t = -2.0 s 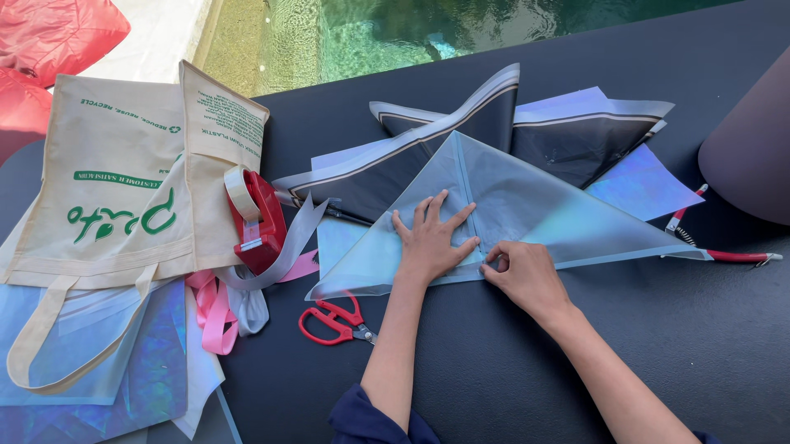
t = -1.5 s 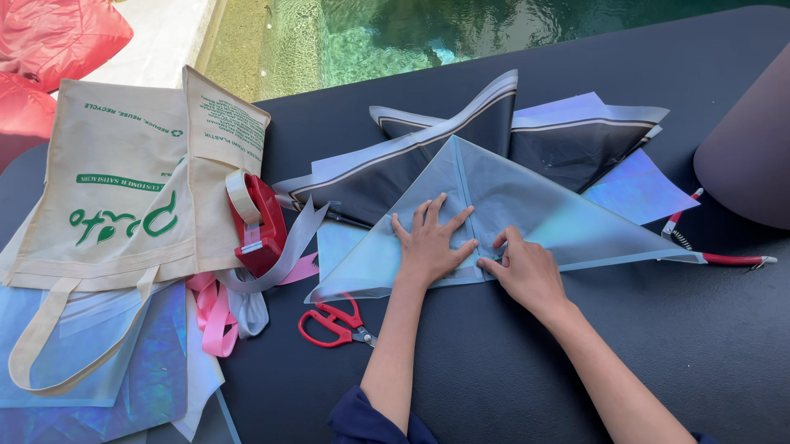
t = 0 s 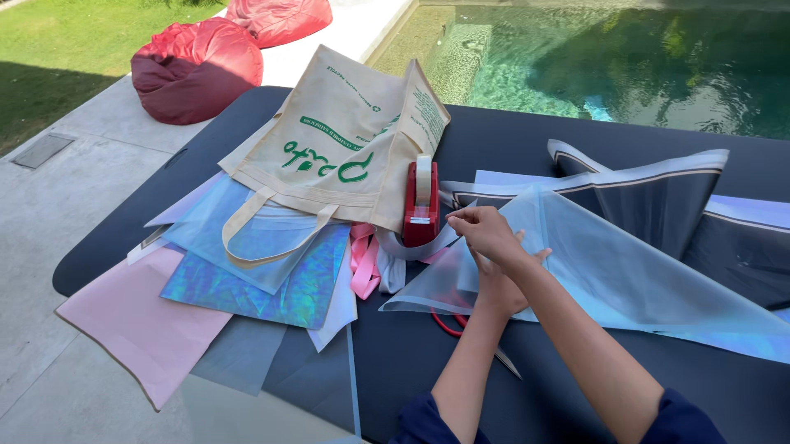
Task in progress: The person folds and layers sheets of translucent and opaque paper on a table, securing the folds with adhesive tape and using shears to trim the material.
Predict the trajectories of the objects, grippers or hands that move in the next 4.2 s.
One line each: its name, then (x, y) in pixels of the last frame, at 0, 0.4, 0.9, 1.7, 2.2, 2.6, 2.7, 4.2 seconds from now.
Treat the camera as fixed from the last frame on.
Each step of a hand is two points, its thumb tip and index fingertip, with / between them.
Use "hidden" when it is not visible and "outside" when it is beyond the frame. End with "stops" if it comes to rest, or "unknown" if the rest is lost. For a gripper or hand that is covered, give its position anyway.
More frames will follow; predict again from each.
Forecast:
piece of clear tape: hidden (419, 210) (413, 223) (523, 213) (692, 249) (678, 258) (674, 251) (667, 248)
left hand: (541, 276)/(539, 245) (539, 271)/(532, 247) (537, 267)/(534, 247) (535, 278)/(535, 255) (644, 303)/(636, 275) (638, 272)/(642, 260) (629, 259)/(635, 246) (658, 259)/(653, 250)
right hand: (454, 222)/(449, 222) (421, 209)/(422, 215) (415, 225)/(415, 228) (513, 225)/(516, 210) (674, 284)/(691, 245) (680, 259)/(676, 257) (676, 249)/(669, 253) (663, 250)/(661, 251)

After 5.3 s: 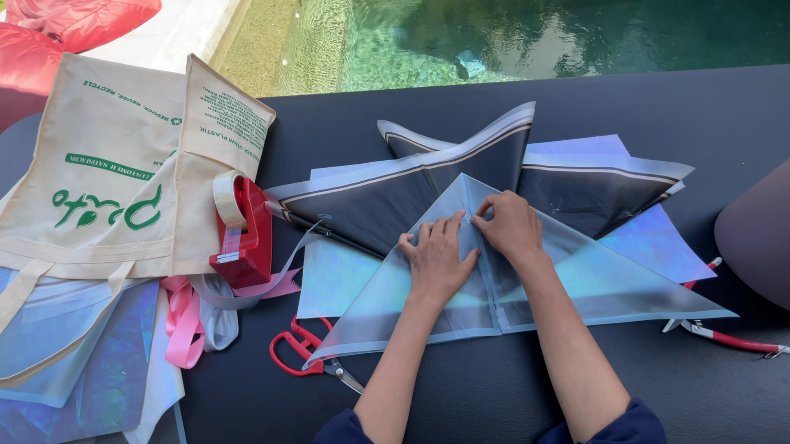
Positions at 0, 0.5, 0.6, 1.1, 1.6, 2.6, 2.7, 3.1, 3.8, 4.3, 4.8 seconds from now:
translucent blue folded sheet: (486, 271) (486, 271) (486, 271) (478, 271) (499, 184) (472, 206) (472, 207) (470, 204) (471, 203) (469, 184) (467, 197)
left hand: (475, 251)/(460, 214) (472, 245)/(461, 216) (459, 237)/(456, 212) (415, 242)/(410, 231) (406, 164)/(407, 160) (473, 258)/(462, 227) (469, 259)/(457, 228) (467, 257)/(455, 227) (476, 255)/(459, 228) (477, 247)/(460, 222) (474, 248)/(457, 225)
right hand: (476, 217)/(480, 217) (476, 215)/(491, 210) (491, 202)/(502, 198) (539, 226)/(540, 221) (607, 145)/(605, 141) (492, 227)/(502, 206) (489, 234)/(498, 211) (494, 229)/(511, 207) (509, 222)/(532, 193) (499, 218)/(533, 188) (520, 224)/(570, 203)

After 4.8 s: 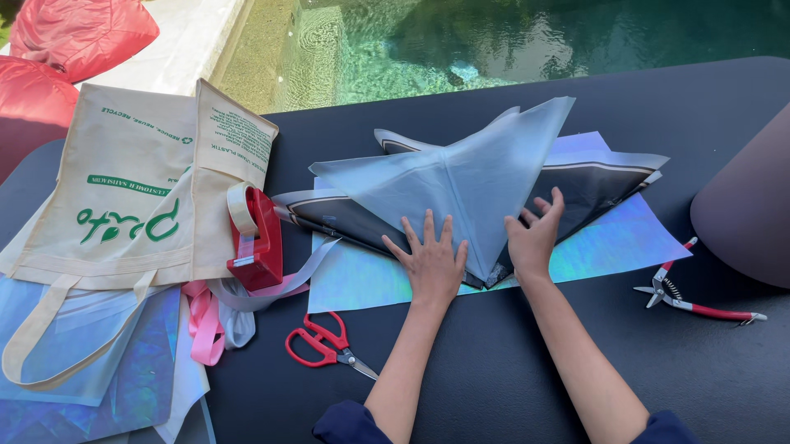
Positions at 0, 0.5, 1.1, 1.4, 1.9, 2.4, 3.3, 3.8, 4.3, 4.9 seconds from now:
left hand: (465, 242)/(449, 221) (475, 247)/(450, 219) (472, 257)/(448, 231) (477, 255)/(440, 230) (479, 229)/(444, 203) (482, 233)/(444, 206) (480, 232)/(446, 208) (481, 240)/(448, 209) (489, 247)/(451, 218) (466, 235)/(450, 215)
right hand: (507, 217)/(551, 195) (495, 225)/(497, 207) (506, 232)/(510, 212) (465, 228)/(472, 197) (477, 225)/(484, 196) (491, 223)/(502, 202) (490, 222)/(508, 204) (491, 228)/(512, 209) (491, 234)/(504, 207) (496, 231)/(507, 203)

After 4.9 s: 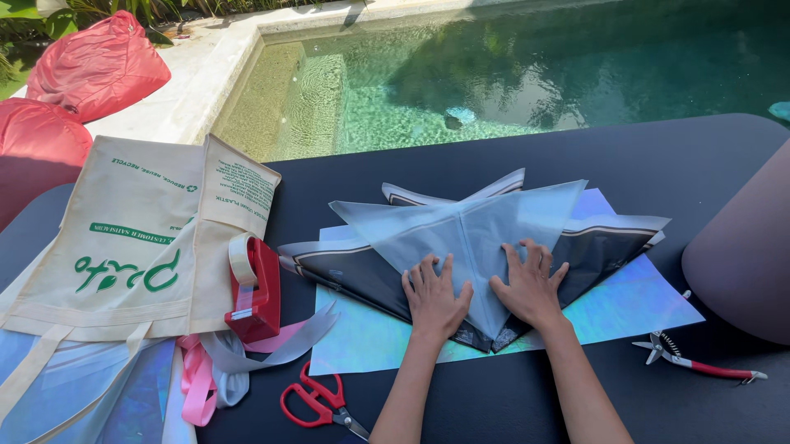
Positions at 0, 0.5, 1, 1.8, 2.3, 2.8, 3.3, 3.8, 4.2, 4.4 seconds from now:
piece of clear tape: hidden hidden hidden hidden (257, 296) (247, 302) (252, 324) (261, 328) (399, 252) (473, 227)
left hand: (465, 282)/(449, 261) (460, 289)/(448, 266) (470, 285)/(451, 261) (376, 280)/(386, 268) (237, 339)/(220, 318) (240, 333)/(246, 316) (250, 325)/(260, 324) (239, 333)/(264, 335) (306, 297)/(332, 301) (421, 263)/(434, 268)
right hand: (494, 277)/(504, 249) (493, 270)/(508, 251) (488, 270)/(507, 250) (429, 251)/(424, 237) (259, 296)/(267, 302) (249, 303)/(253, 311) (255, 322)/(255, 324) (276, 319)/(274, 325) (398, 260)/(394, 265) (474, 249)/(476, 234)

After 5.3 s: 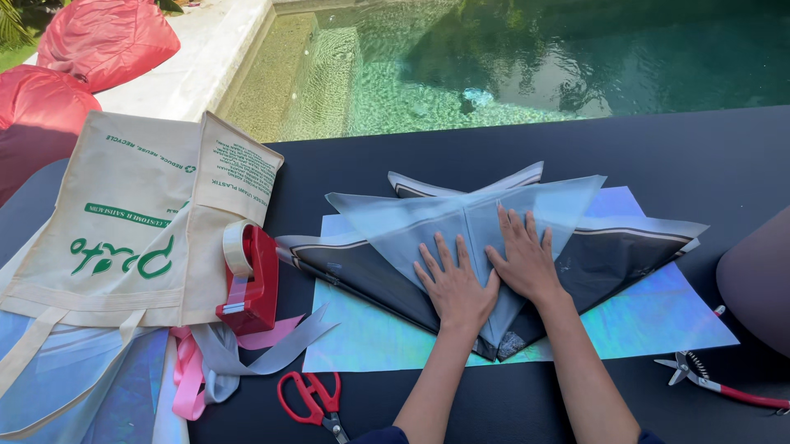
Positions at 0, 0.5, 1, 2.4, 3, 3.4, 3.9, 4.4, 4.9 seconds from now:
translucent blue folded sheet: (479, 244) (474, 247) (480, 250) (472, 267) (476, 276) stops
black folded paper with striped border: (490, 274) (490, 274) (490, 274) (487, 299) stops
left hand: (494, 271)/(458, 240) (490, 278)/(459, 246) (446, 293)/(448, 266) (492, 316)/(447, 279) (494, 314)/(459, 273) (470, 298)/(441, 266) (472, 301)/(436, 263) (474, 270)/(472, 249) (479, 273)/(472, 250)
right hand: (488, 247)/(499, 207) (487, 253)/(501, 214) (491, 253)/(504, 215) (525, 316)/(570, 276) (461, 279)/(485, 233) (468, 281)/(489, 235) (467, 280)/(490, 233) (475, 278)/(492, 234) (480, 281)/(495, 234)

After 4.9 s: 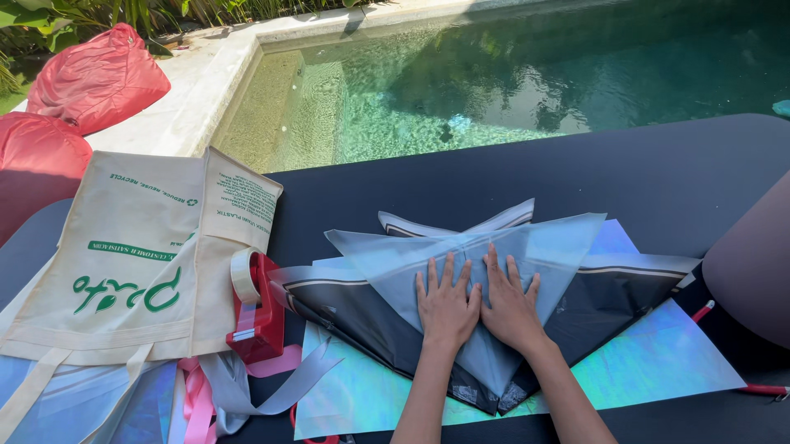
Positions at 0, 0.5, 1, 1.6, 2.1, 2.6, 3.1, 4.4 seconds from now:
left hand: (477, 283)/(468, 262) (478, 288)/(470, 264) (477, 290)/(468, 262) (477, 292)/(468, 263) (477, 291)/(468, 262) (478, 289)/(468, 264) (478, 289)/(467, 263) (285, 351)/(273, 331)
right hand: (479, 291)/(490, 245) (486, 266)/(486, 250) (469, 231)/(466, 228) (466, 233)/(464, 236) (473, 234)/(471, 213) (472, 248)/(463, 233) (472, 251)/(468, 232) (321, 307)/(312, 297)

